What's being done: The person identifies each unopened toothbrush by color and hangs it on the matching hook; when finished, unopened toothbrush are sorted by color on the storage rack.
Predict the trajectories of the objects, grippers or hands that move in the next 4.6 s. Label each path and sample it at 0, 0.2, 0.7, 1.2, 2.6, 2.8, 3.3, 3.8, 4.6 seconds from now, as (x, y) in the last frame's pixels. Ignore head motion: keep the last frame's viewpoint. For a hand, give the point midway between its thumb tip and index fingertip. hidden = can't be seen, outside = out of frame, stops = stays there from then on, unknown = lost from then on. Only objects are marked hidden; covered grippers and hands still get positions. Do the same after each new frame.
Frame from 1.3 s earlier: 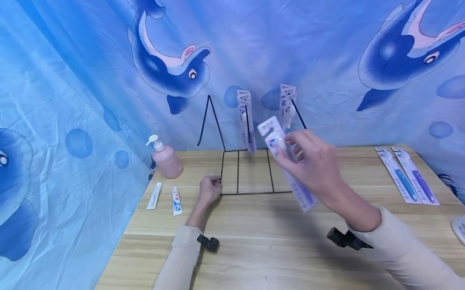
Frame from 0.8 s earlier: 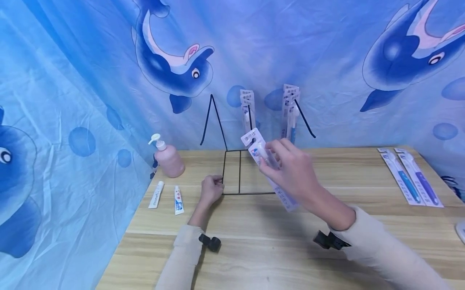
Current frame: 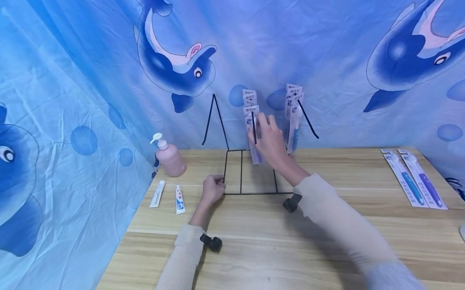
packaged blue toothbrush: (404, 178) (404, 178) (404, 178) (404, 178) (397, 172) (397, 169) (389, 154) (353, 151) (320, 157)
right hand: (251, 126) (250, 119) (249, 119) (285, 140) (397, 162) (397, 159) (384, 134) (350, 137) (318, 145)

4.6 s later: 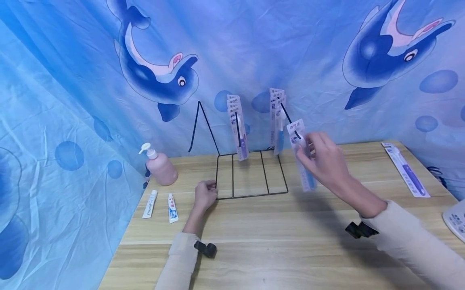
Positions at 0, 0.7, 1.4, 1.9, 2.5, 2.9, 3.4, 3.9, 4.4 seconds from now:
packaged blue toothbrush: (302, 156) (281, 124) stops
packaged purple toothbrush: (405, 169) (405, 169) (405, 169) (404, 166) (396, 160) (390, 156) (382, 151) (343, 147) hidden
right hand: (299, 144) (280, 117) (299, 131) (394, 146) unknown

